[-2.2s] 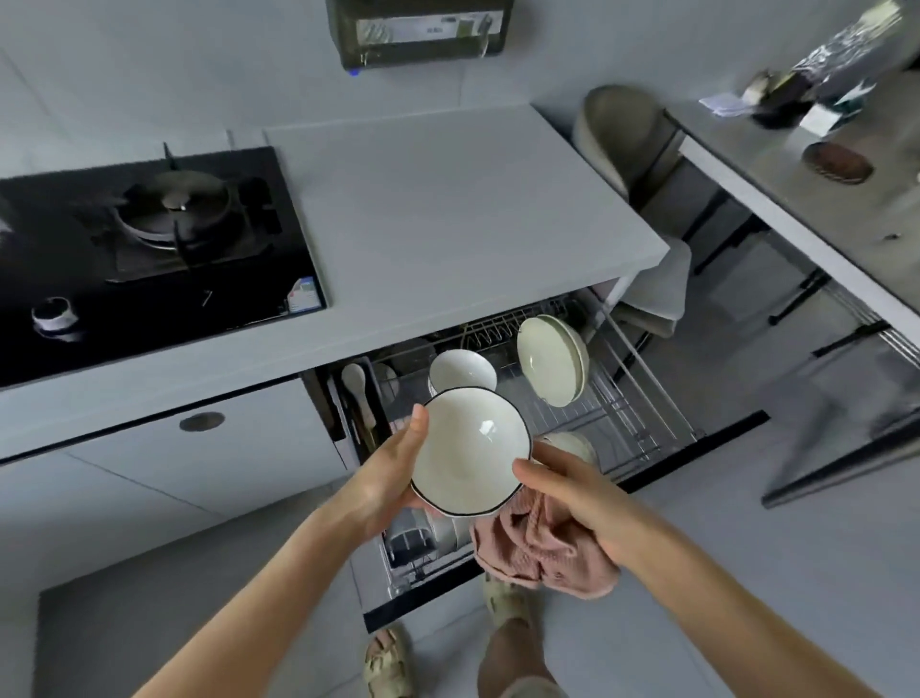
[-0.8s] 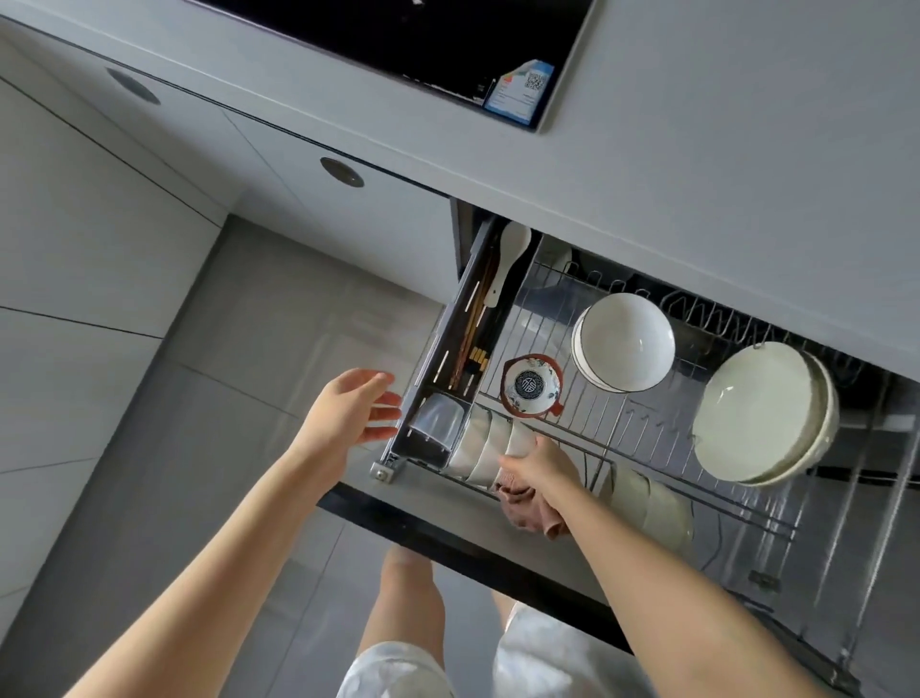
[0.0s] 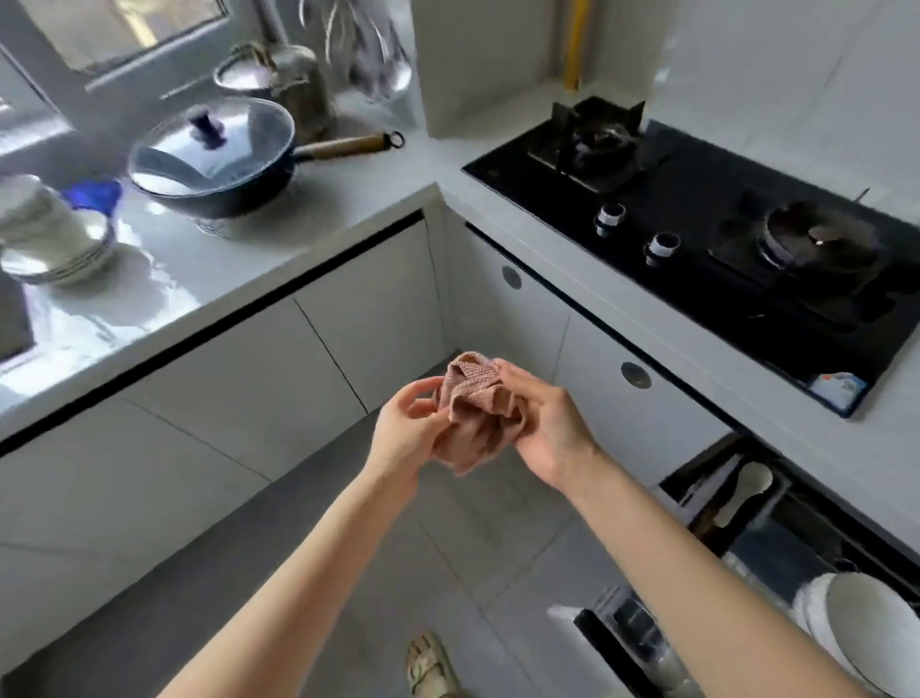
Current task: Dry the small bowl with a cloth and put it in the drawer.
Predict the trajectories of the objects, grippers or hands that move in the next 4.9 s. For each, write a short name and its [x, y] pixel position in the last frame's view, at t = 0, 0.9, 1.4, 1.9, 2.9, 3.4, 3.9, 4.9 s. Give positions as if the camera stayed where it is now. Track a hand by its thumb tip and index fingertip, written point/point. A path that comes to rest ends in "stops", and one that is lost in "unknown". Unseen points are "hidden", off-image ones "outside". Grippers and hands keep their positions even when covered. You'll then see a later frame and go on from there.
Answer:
pink cloth: [477, 412] [70, 159] [71, 129] outside outside outside outside outside
white bowl with red pattern: [20, 210] outside outside outside outside outside outside outside
left hand: [473, 413]/[458, 389] [23, 244]/[13, 232] [33, 213]/[29, 224] outside outside outside outside outside
right hand: [491, 375]/[470, 372] [52, 139]/[52, 118] [61, 117]/[53, 97] outside outside outside outside outside

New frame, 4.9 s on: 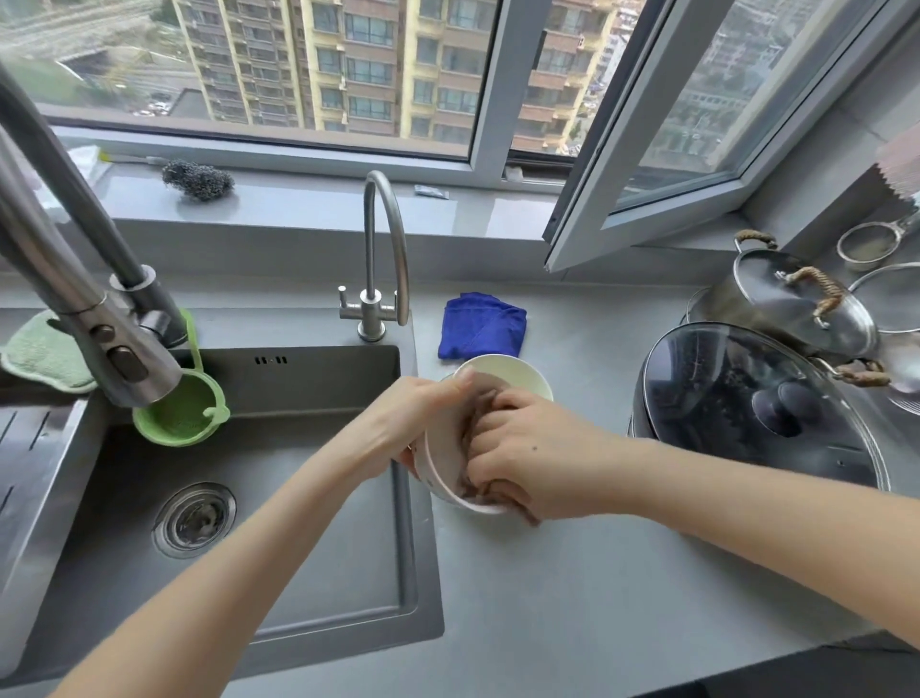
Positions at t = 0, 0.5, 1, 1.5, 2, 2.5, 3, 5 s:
pink cloth: [486, 453] [448, 450] [564, 376] [521, 363] [536, 360] [509, 314] [554, 311] outside
white bowl with red pattern: [466, 443] [463, 410] [451, 379] [508, 432] [497, 357] [511, 399] [460, 387] outside
left hand: [482, 367]/[486, 404] [462, 351]/[459, 407] [398, 326]/[440, 334] [485, 366]/[486, 401] [468, 335]/[471, 328] [493, 330]/[498, 352] [426, 327]/[461, 343] outside
right hand: [496, 479]/[490, 487] [429, 462]/[411, 410] [566, 351]/[552, 340] [502, 379]/[511, 295] [498, 367]/[526, 349] [489, 330]/[517, 303] [538, 298]/[565, 241] outside

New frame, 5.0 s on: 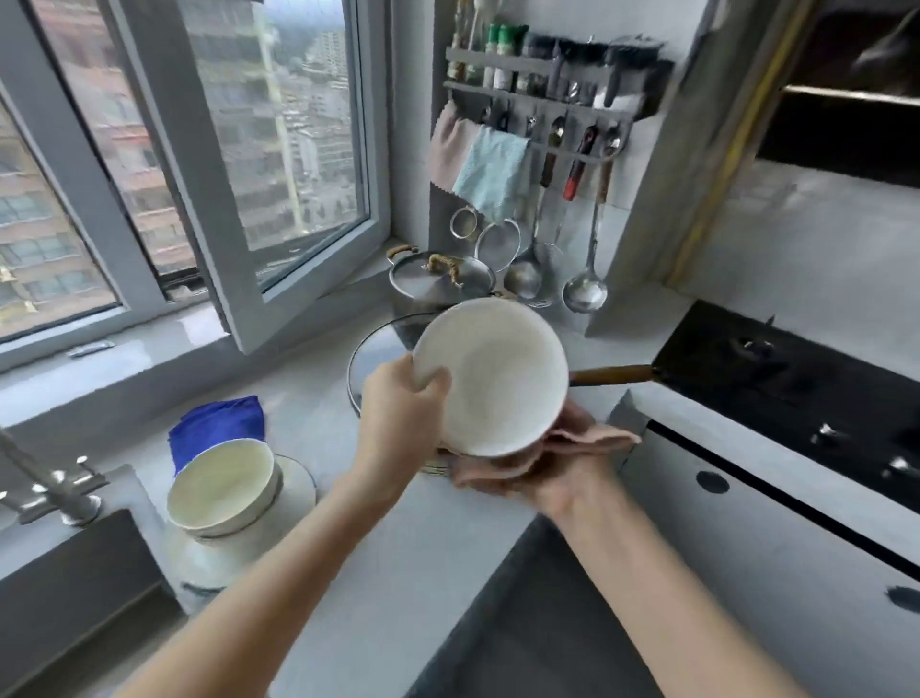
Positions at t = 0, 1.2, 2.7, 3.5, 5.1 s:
pink cloth: [539, 453] outside outside outside [138, 691]
white bowl with red pattern: [492, 377] outside outside outside hidden
left hand: [437, 371]/[440, 386] outside outside outside [58, 639]/[136, 587]
right hand: [527, 396]/[508, 383] outside outside outside unknown

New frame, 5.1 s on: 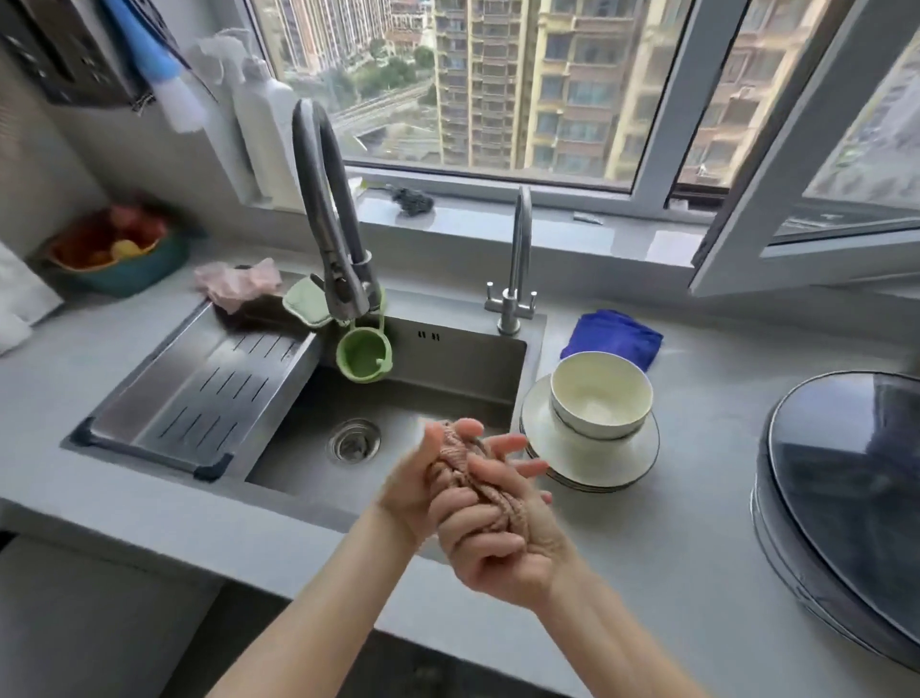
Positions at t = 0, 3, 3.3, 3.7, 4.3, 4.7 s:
pink cloth: [477, 482] [457, 390] [479, 389] [577, 374] [717, 350] [743, 358]
small cream bowl: [601, 393] [601, 393] [601, 393] [601, 393] [602, 381] [616, 377]
left hand: [472, 406]/[520, 418] [464, 368]/[470, 375] [451, 386]/[483, 367] [519, 362]/[516, 368] [549, 369]/[556, 384] [575, 351]/[606, 332]

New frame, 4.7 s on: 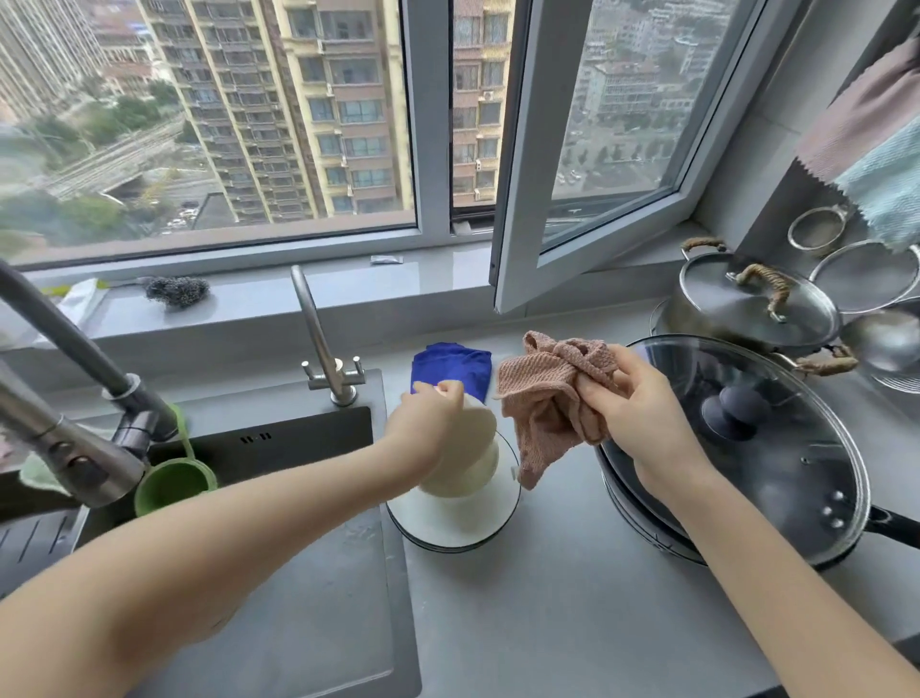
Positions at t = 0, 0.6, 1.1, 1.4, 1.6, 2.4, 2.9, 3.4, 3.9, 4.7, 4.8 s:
pink cloth: [553, 396] [497, 377] [432, 493] [423, 502] [488, 528] [374, 466] [406, 523] [421, 518] [446, 470] [442, 495] [436, 495]
small cream bowl: [460, 435] [441, 407] [377, 488] [364, 486] [350, 479] [294, 457] [295, 532] [311, 502] [314, 511] [266, 550] [279, 541]
left hand: [414, 416]/[437, 385] [428, 370]/[432, 384] [427, 421]/[435, 447] [417, 413]/[416, 446] [390, 414]/[404, 437] [377, 378]/[416, 406] [409, 429]/[414, 470] [381, 418]/[399, 448] [408, 408]/[435, 418] [389, 458]/[420, 448] [388, 440]/[429, 439]
right hand: [571, 369]/[565, 356] [507, 388]/[501, 376] [452, 513]/[440, 526] [418, 506]/[427, 522] [467, 449]/[443, 468] [353, 463]/[347, 426] [391, 541]/[372, 509] [420, 501]/[420, 488] [435, 446]/[515, 347] [450, 494]/[462, 432] [421, 473]/[465, 383]

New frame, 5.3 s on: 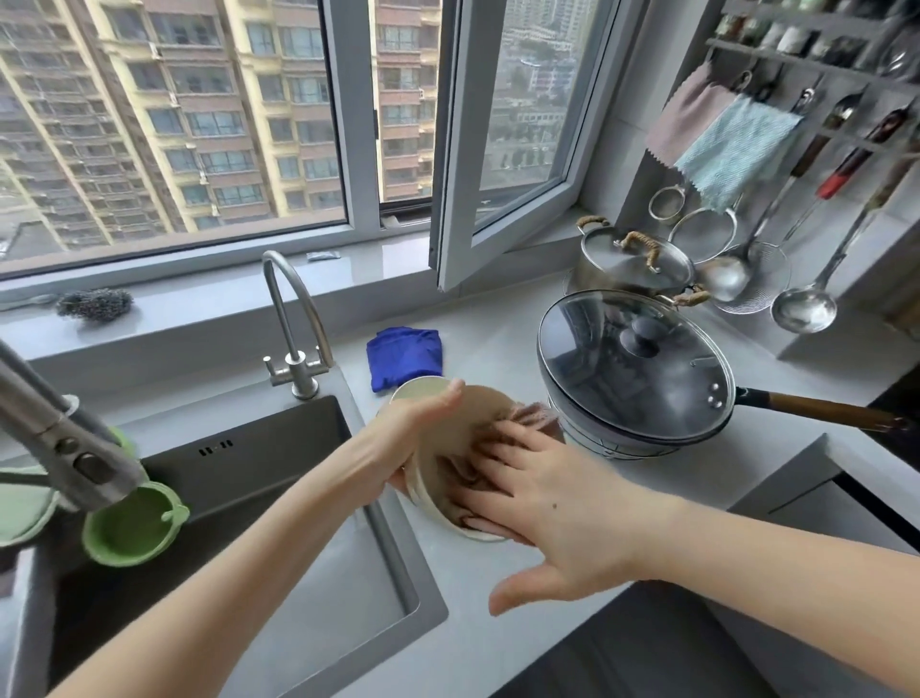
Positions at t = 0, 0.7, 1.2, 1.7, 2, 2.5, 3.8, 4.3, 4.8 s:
pink cloth: [496, 449] outside outside outside hidden hidden hidden outside outside
small cream bowl: [466, 461] outside outside hidden hidden hidden hidden outside hidden
left hand: [467, 377]/[467, 412] [722, 600]/[752, 597] outside outside outside unknown
right hand: [482, 580]/[461, 486] [895, 674]/[806, 607] outside outside unknown

